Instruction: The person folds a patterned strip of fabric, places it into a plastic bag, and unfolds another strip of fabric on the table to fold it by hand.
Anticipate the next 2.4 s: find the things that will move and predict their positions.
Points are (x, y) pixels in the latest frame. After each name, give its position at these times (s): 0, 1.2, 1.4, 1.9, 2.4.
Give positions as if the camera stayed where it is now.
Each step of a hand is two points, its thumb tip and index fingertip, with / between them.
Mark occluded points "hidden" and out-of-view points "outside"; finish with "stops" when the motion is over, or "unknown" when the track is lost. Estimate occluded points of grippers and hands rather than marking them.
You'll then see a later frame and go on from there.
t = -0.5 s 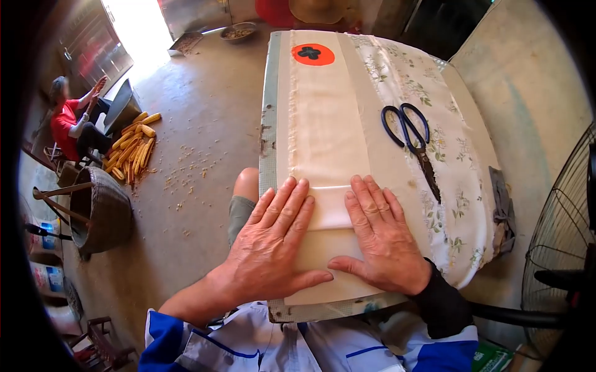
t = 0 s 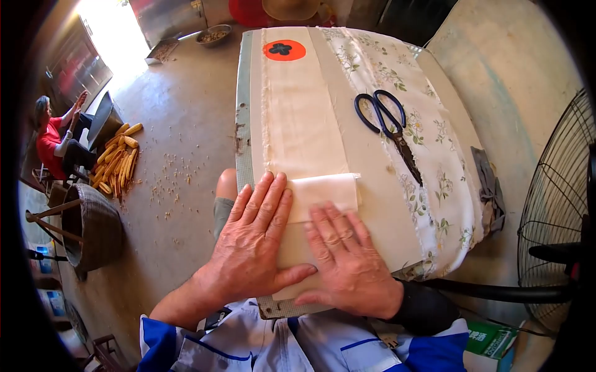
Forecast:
cream fabric strip with orange persimmon print: (302, 130) (297, 132) (299, 144) (297, 140) (294, 131)
left hand: (308, 266)/(284, 190) (281, 232)/(290, 213) (282, 251)/(292, 234) (269, 237)/(271, 216) (270, 219)/(263, 188)
right hand: (294, 302)/(312, 224) (345, 228)/(341, 216) (353, 231)/(342, 215) (358, 224)/(352, 200) (348, 208)/(359, 170)

